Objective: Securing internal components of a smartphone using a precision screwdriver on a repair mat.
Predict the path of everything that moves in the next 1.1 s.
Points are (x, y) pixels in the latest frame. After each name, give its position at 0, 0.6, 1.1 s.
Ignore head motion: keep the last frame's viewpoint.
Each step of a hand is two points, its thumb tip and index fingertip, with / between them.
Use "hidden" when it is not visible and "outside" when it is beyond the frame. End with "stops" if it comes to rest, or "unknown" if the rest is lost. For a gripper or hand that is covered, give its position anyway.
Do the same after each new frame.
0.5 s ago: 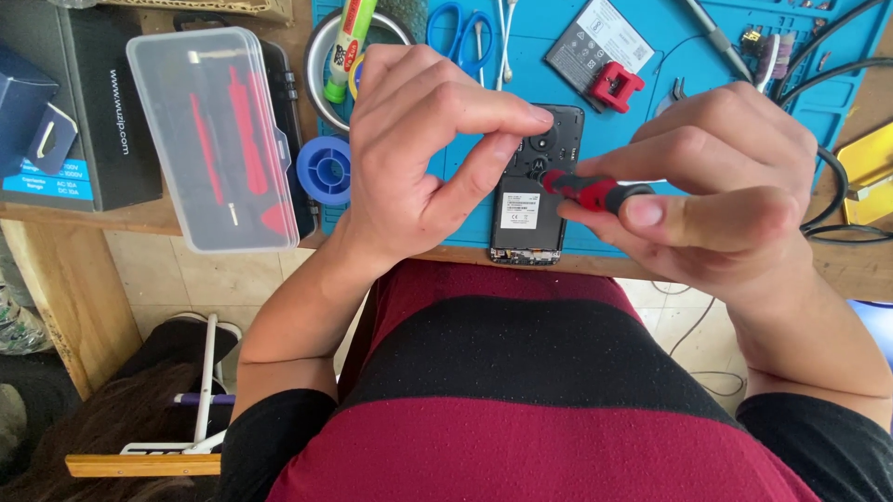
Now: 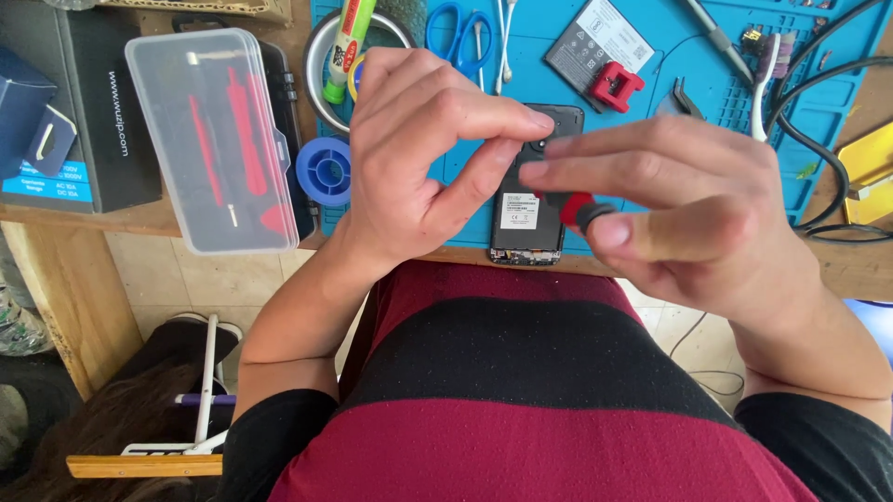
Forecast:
red and black precision screwdriver: (578, 211) (600, 190) (824, 171)
left hand: (515, 121)/(538, 128) (523, 128)/(542, 135) (540, 137)/(553, 142)
right hand: (586, 237)/(579, 217) (561, 205)/(653, 198) outside/(852, 245)

